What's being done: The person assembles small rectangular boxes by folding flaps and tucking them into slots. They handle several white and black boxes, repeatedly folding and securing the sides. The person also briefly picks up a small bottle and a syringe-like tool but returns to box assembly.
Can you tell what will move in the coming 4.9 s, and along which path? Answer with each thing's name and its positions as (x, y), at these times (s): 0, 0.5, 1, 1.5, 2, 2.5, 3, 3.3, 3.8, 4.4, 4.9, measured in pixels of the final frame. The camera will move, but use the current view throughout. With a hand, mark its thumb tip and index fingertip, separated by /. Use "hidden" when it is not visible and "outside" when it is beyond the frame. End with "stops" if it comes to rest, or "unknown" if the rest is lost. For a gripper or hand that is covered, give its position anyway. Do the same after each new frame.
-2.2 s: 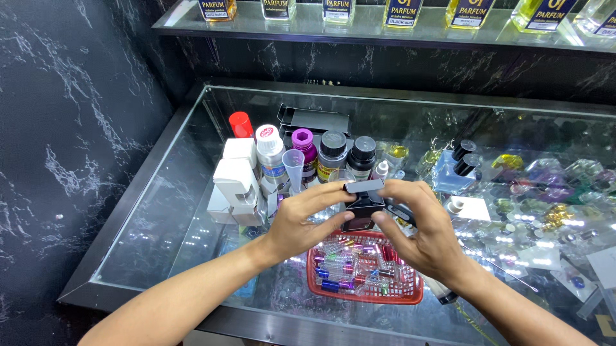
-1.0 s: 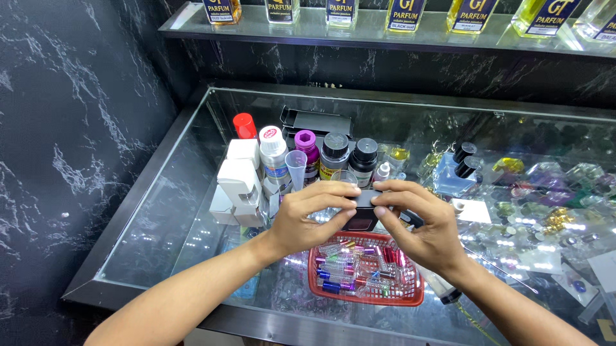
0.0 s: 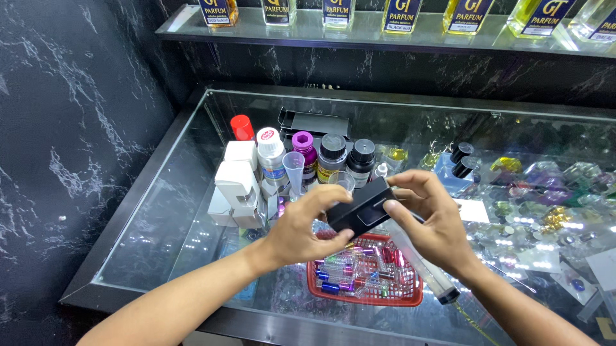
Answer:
black window box: (362, 209) (367, 216) (369, 215) (337, 216) (286, 198) (283, 188) (283, 186) (280, 194) stops
left hand: (354, 230)/(353, 198) (353, 224)/(361, 195) (354, 220)/(363, 198) (315, 224)/(314, 204) (247, 192)/(249, 181) (245, 183)/(252, 164) (248, 184)/(252, 167) (267, 187)/(251, 166) (284, 121)/(279, 133) (297, 110)/(287, 120) (297, 119)/(292, 121)
right hand: (387, 209)/(394, 180) (373, 220)/(372, 196) (387, 221)/(379, 192) (345, 235)/(340, 198) (282, 209)/(275, 178) (277, 192)/(269, 163) (280, 190)/(269, 161) (274, 199)/(263, 160) (307, 118)/(305, 125) (311, 91)/(314, 129) (310, 95)/(315, 126)

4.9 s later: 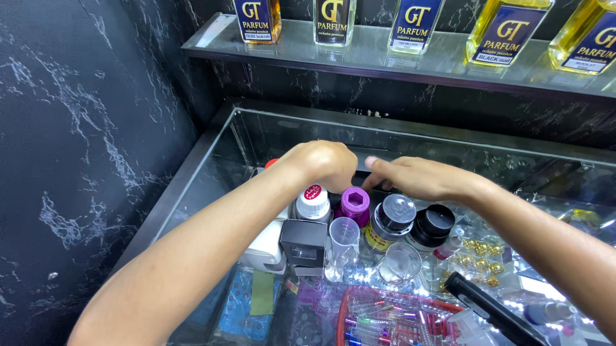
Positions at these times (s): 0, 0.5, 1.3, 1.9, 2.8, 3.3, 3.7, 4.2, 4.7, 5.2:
black window box: (363, 165) (366, 169) (366, 174) (390, 177) outside outside outside outside outside outside
left hand: (341, 183)/(333, 178) (337, 194)/(341, 192) (330, 191)/(359, 156) (372, 181)/(389, 153) outside outside outside outside outside outside
right hand: (364, 161)/(364, 193) (363, 188)/(360, 171) (367, 171)/(368, 181) (411, 196)/(399, 186) outside outside outside outside outside outside

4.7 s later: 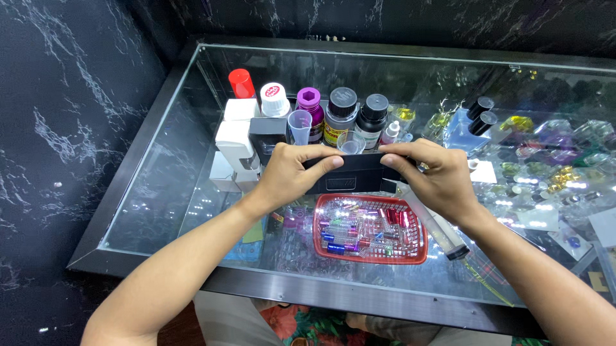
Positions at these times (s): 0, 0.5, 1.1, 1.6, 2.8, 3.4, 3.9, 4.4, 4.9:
black window box: (354, 174) (354, 165) (361, 168) (366, 166) (361, 159) stops
left hand: (341, 158)/(348, 156) (346, 172)/(349, 151) (340, 168)/(348, 164) (345, 185)/(346, 144) (348, 183)/(351, 136) (348, 182)/(349, 136) (351, 185)/(353, 140) (349, 181)/(353, 135) (346, 182)/(352, 137)
right hand: (385, 154)/(380, 148) (389, 151)/(382, 141) (390, 168)/(383, 162) (383, 177)/(386, 130) (400, 173)/(403, 114) (416, 141)/(400, 119) (403, 147)/(391, 132) (407, 145)/(400, 134) (403, 146)/(395, 138)

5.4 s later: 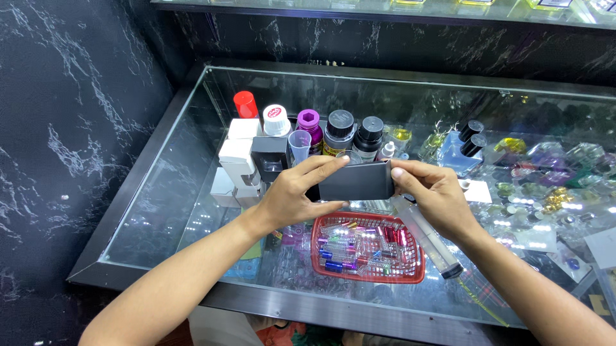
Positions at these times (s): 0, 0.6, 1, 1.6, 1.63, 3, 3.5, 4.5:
black window box: (353, 182) (349, 179) (351, 182) (357, 182) (357, 182) (351, 193) (353, 196) (356, 205)
left hand: (345, 201)/(349, 157) (346, 198)/(347, 153) (349, 203)/(351, 157) (349, 208)/(346, 155) (349, 208)/(345, 155) (368, 215)/(347, 175) (369, 215)/(357, 171) (366, 219)/(372, 181)
right hand: (395, 169)/(386, 159) (386, 180)/(383, 164) (383, 186)/(382, 155) (395, 175)/(388, 147) (395, 175)/(388, 148) (370, 212)/(368, 187) (379, 206)/(371, 194) (380, 203)/(365, 189)

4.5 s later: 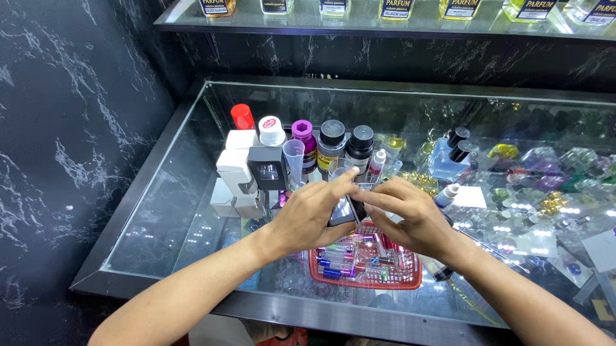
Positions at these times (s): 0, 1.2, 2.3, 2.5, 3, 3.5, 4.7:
black window box: (346, 210) (390, 178) (359, 171) (360, 170) (357, 184) (332, 194) (343, 200)
pale blue perfume bottle with black cap: (450, 162) (450, 162) (378, 141) (380, 136) (385, 147) (346, 166) (326, 188)
left hand: (357, 224)/(360, 187) (390, 195)/(396, 157) (361, 187)/(366, 155) (360, 189)/(365, 157) (360, 198)/(366, 153) (356, 205)/(339, 146) (350, 217)/(347, 176)
right hand: (370, 208)/(354, 194) (405, 167)/(403, 138) (384, 158)/(389, 134) (385, 146)/(402, 126) (401, 143)/(406, 135) (372, 172)/(374, 154) (366, 211)/(359, 188)

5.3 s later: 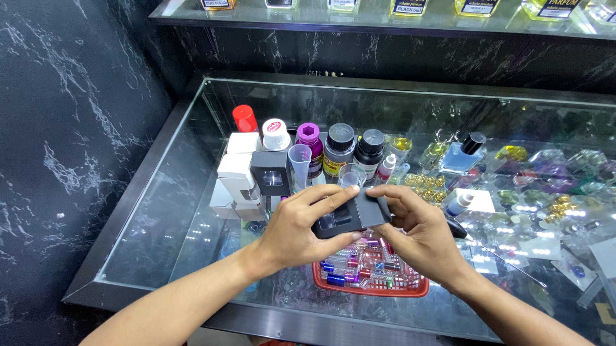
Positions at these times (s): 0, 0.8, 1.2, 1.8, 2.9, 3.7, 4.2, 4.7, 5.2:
black window box: (349, 215) (349, 207) (346, 207) (344, 201) (343, 216) (315, 216) (278, 203) (273, 198) (274, 199)
left hand: (356, 233)/(360, 188) (346, 229)/(350, 180) (339, 214)/(353, 184) (344, 214)/(349, 186) (333, 217)/(347, 218) (312, 223)/(324, 205) (272, 196)/(276, 192) (266, 191)/(268, 191) (270, 195)/(273, 190)
right hand: (374, 224)/(371, 188) (372, 206)/(363, 187) (368, 199)/(357, 181) (363, 197)/(360, 179) (349, 223)/(348, 196) (316, 224)/(311, 193) (285, 201)/(272, 177) (281, 197)/(269, 173) (280, 198)/(270, 174)

